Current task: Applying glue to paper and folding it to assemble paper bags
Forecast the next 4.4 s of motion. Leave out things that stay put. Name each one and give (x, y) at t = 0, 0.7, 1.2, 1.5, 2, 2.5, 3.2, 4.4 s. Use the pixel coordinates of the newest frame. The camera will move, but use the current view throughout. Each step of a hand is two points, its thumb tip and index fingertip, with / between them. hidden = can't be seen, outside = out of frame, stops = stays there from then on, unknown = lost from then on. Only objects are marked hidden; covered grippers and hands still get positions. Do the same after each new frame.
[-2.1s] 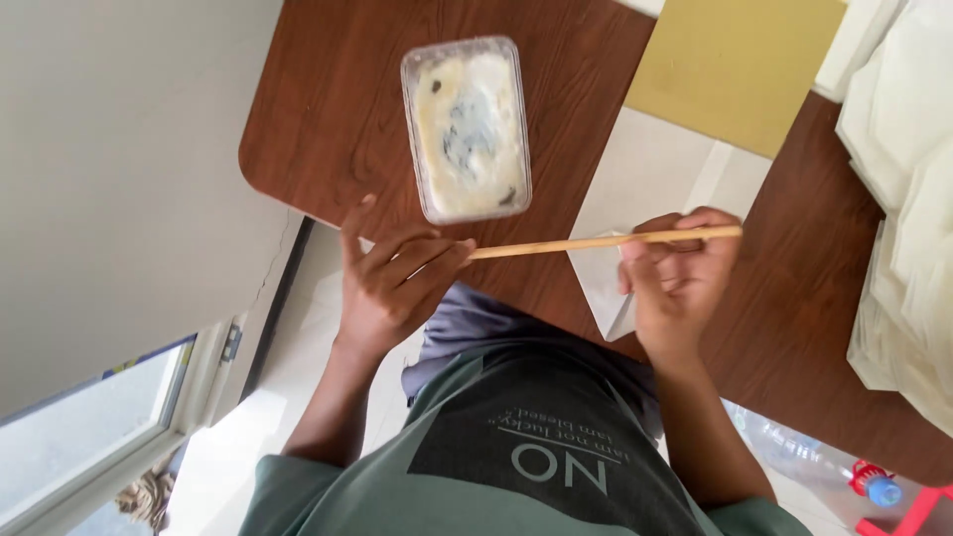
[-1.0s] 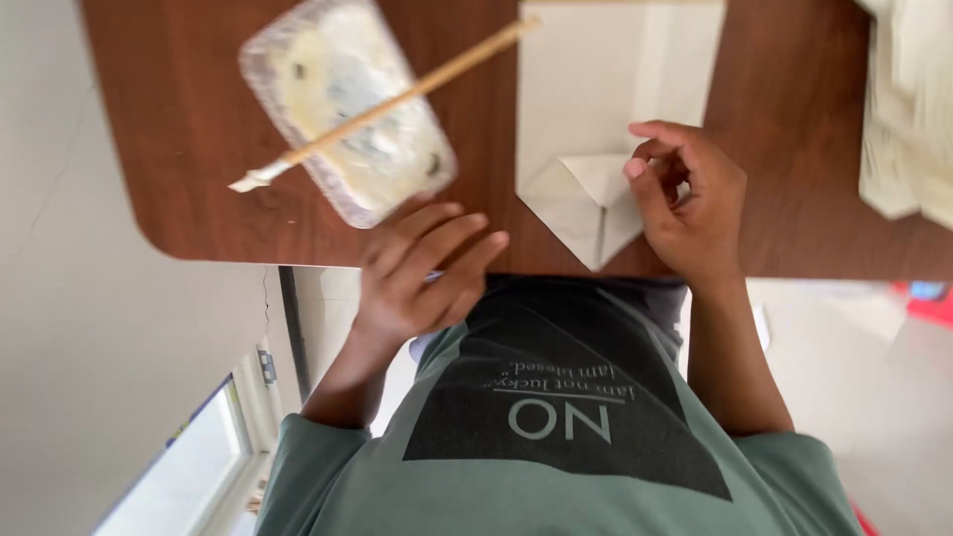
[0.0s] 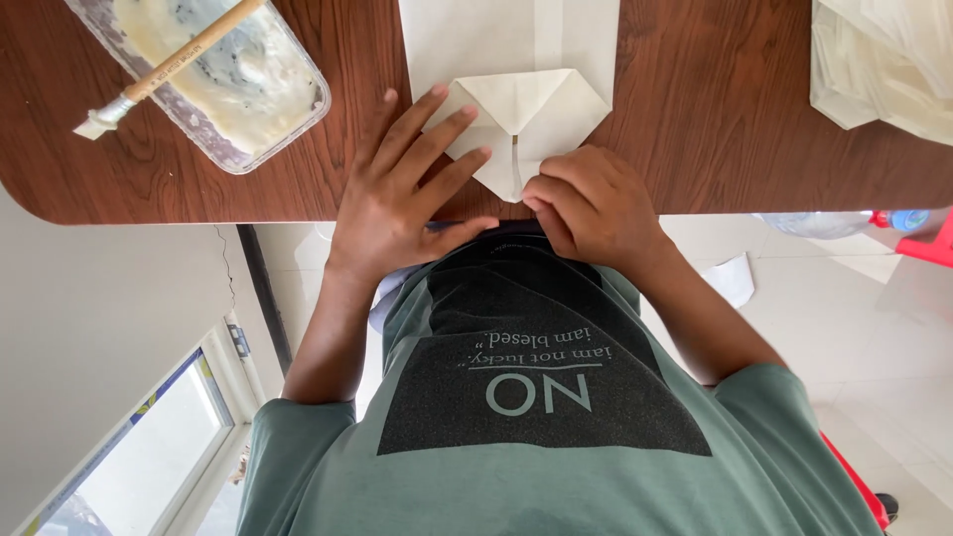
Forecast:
white paper bag: (511, 67) (505, 49) (508, 47) (507, 45) (507, 49) (508, 23) (526, 98) (513, 233)
yellow cardboard template: hidden hidden hidden hidden hidden hidden outside (219, 29)
left hand: (505, 218)/(483, 156) (471, 154)/(467, 148) (471, 158)/(504, 133) (474, 162)/(510, 127) (468, 167)/(502, 118) (487, 137)/(495, 121) (511, 223)/(522, 207) (239, 307)/(228, 198)
right hand: (532, 194)/(533, 190) (538, 140)/(541, 126) (531, 136)/(541, 130) (525, 129)/(541, 133) (536, 152)/(555, 129) (506, 118)/(537, 79) (565, 243)/(564, 236) (597, 372)/(588, 367)

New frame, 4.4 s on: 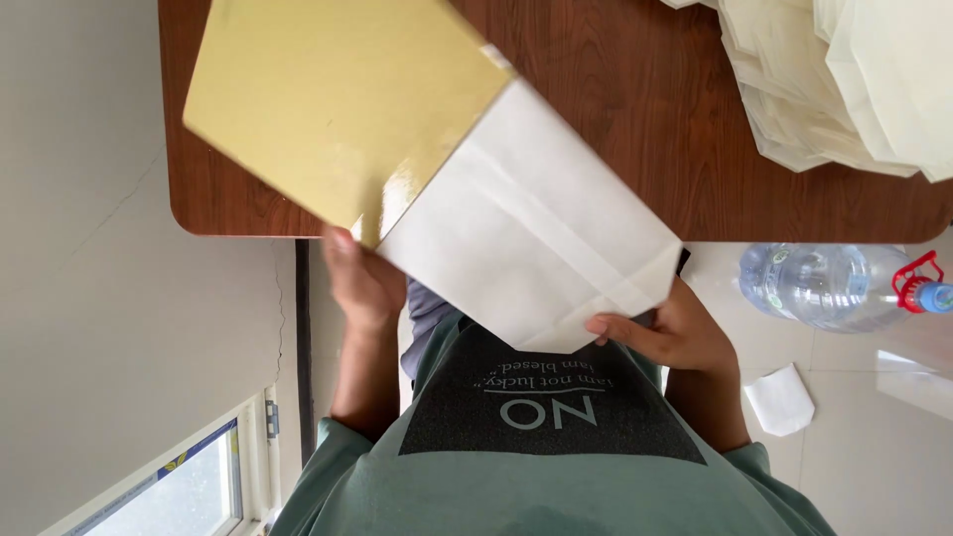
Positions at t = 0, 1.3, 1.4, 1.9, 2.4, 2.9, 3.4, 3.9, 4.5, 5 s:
white paper bag: (529, 223) (861, 139) (853, 126) (708, 110) (712, 102) (901, 55) (945, 42) stops
yellow cardboard template: (345, 112) (513, 106) (554, 96) (527, 111) (527, 111) (527, 111) (556, 135) (588, 146) (590, 165) (590, 165)
left hand: (337, 223)/(341, 171) (470, 71)/(472, 61) (528, 35)/(526, 20) (632, 216)/(637, 157) (640, 202)/(634, 199) (756, 140)/(731, 172) (616, 135)/(612, 116) (581, 193)/(589, 160) (398, 6)/outside outside
right hand: (599, 327)/(591, 322) (818, 202)/(794, 191) (793, 209)/(796, 186) (692, 201)/(662, 214) (718, 217)/(684, 237) (876, 187)/(815, 190) (732, 169)/(733, 140) (676, 142)/(685, 105) outside outside

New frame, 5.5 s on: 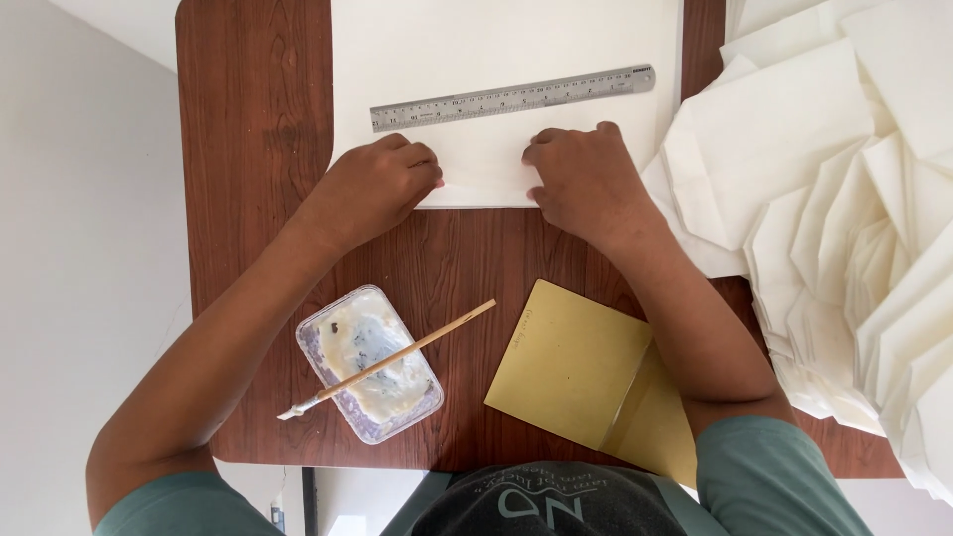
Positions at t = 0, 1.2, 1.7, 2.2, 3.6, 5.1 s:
yellow cardboard template: (603, 375) (603, 375) (603, 375) (603, 375) outside (299, 467)
white paper sheet: (503, 89) (514, 118) (609, 518) (631, 467) outside outside
left hand: (431, 183)/(430, 178) (438, 130)/(411, 147) (600, 532)/(607, 523) (624, 462)/(631, 430) outside outside
right hand: (538, 192)/(533, 168) (629, 92)/(615, 112) outside outside outside outside/(700, 526)

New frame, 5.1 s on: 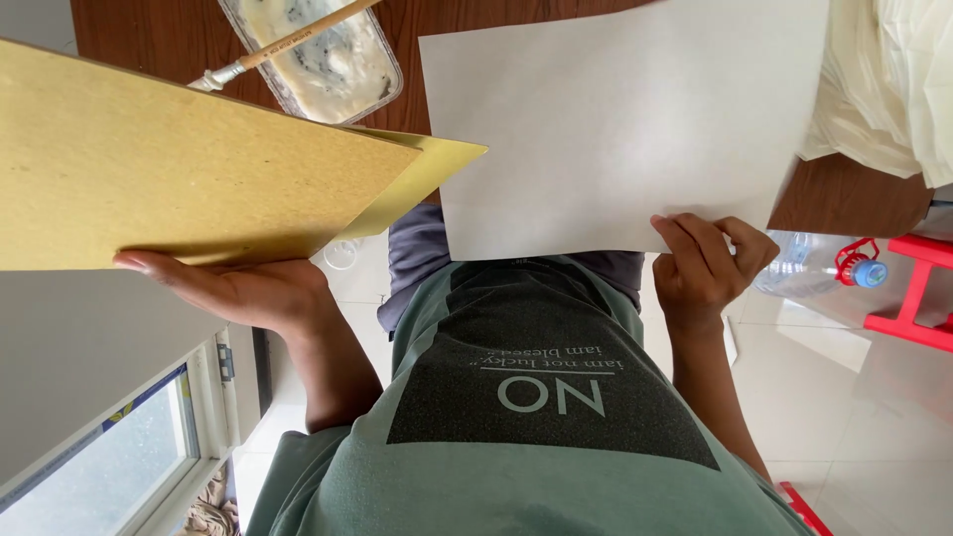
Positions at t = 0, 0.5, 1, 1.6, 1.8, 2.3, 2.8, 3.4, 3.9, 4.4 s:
clear plastic glue tub: (316, 48) (316, 48) (316, 48) (316, 48) (281, 40) (243, 59) (237, 43) stops
yellow cardboard template: (209, 179) (209, 144) (694, 171) (599, 124) (686, 82) (605, 33) (567, 66) (537, 93) (539, 72) (535, 37)
white paper sheet: (618, 134) (583, 108) (397, 42) (397, 42) (397, 42) (397, 42) (447, 45) (424, 105) (434, 95) (453, 78)
left hand: (153, 275)/(107, 244) (257, 238)/(175, 196) (577, 194)/(585, 204) (459, 140)/(448, 129) (360, 118)/(339, 119) (265, 107)/(259, 117) (460, 154)/(437, 100) (447, 147)/(442, 118) (442, 150)/(439, 117) (441, 149)/(438, 109)
right hand: (704, 237)/(658, 217) (607, 198)/(619, 176) (812, 185)/(747, 158) (728, 232)/(717, 217) (750, 218)/(734, 175) (634, 153)/(641, 120) (589, 139)/(626, 79) (566, 175)/(573, 170) (587, 142)/(584, 148) (563, 167)/(583, 160)

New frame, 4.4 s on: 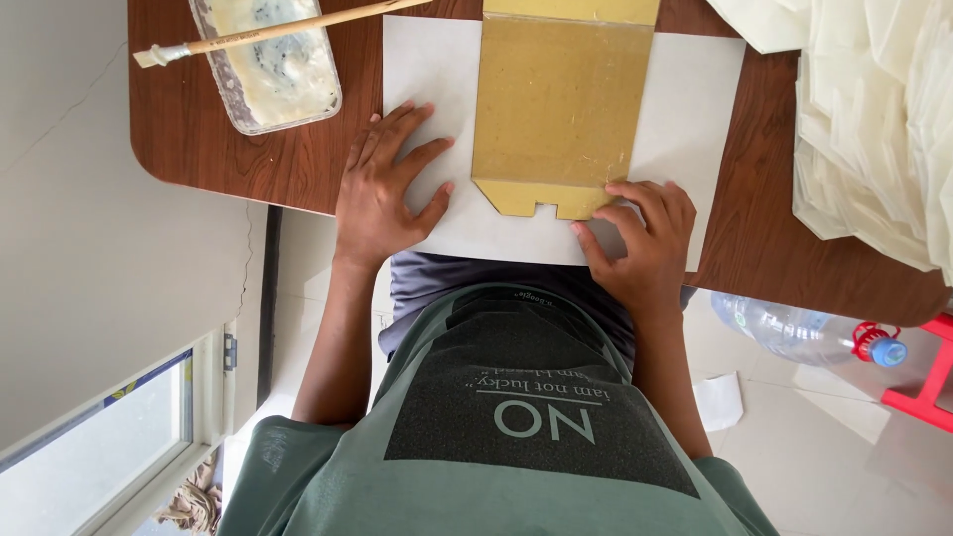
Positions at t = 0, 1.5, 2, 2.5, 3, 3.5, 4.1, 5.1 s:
white paper sheet: (454, 134) (471, 11) (479, 13) (477, 17) (476, 19) (480, 24) (479, 31) (480, 70)
left hand: (450, 185)/(451, 146) (457, 170)/(452, 139) (457, 170)/(453, 139) (457, 170)/(453, 139) (457, 170)/(453, 139) (457, 170)/(453, 139) (456, 170)/(451, 140) (430, 180)/(422, 155)
right hand: (574, 220)/(596, 216) (578, 204)/(589, 187) (580, 207)/(592, 189) (587, 203)/(593, 188) (586, 204)/(593, 189) (585, 204)/(594, 188) (582, 206)/(593, 189) (587, 213)/(592, 193)

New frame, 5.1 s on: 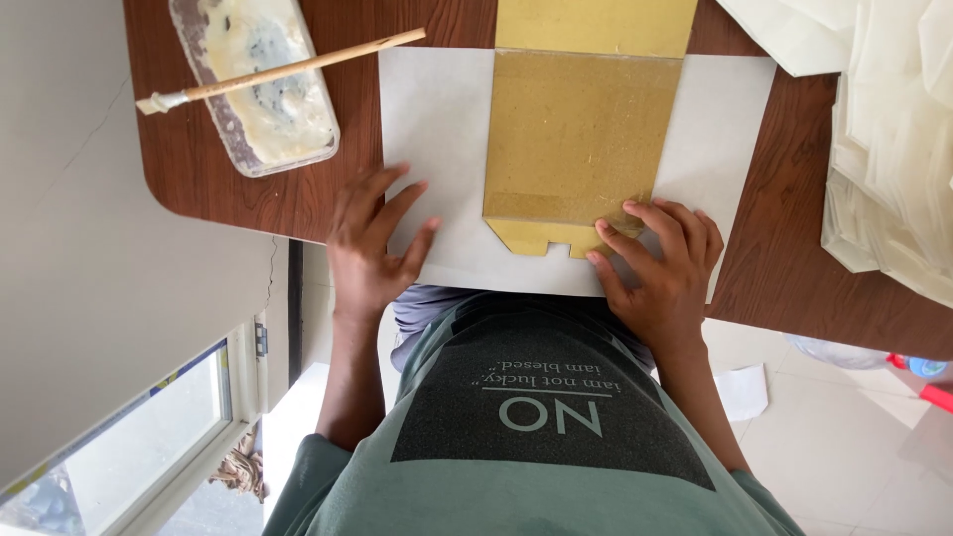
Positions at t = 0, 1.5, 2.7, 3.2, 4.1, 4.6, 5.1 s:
yellow cardboard template: (584, 104) (629, 85) (631, 124) stops
white paper sheet: (459, 164) (577, 170) (583, 160) (572, 186) (581, 173) (579, 173) (569, 171)
left hand: (430, 216)/(421, 192) (568, 301)/(551, 286) (542, 165)/(581, 126) (531, 155)/(563, 130) (570, 205)/(571, 127) (566, 201)/(572, 122) (568, 200)/(573, 118)
right hand: (593, 248)/(599, 226) (587, 254)/(598, 224) (589, 262)/(613, 215) (479, 305)/(484, 219) (664, 195)/(727, 162) (719, 174)/(741, 222) (629, 167)/(644, 185)

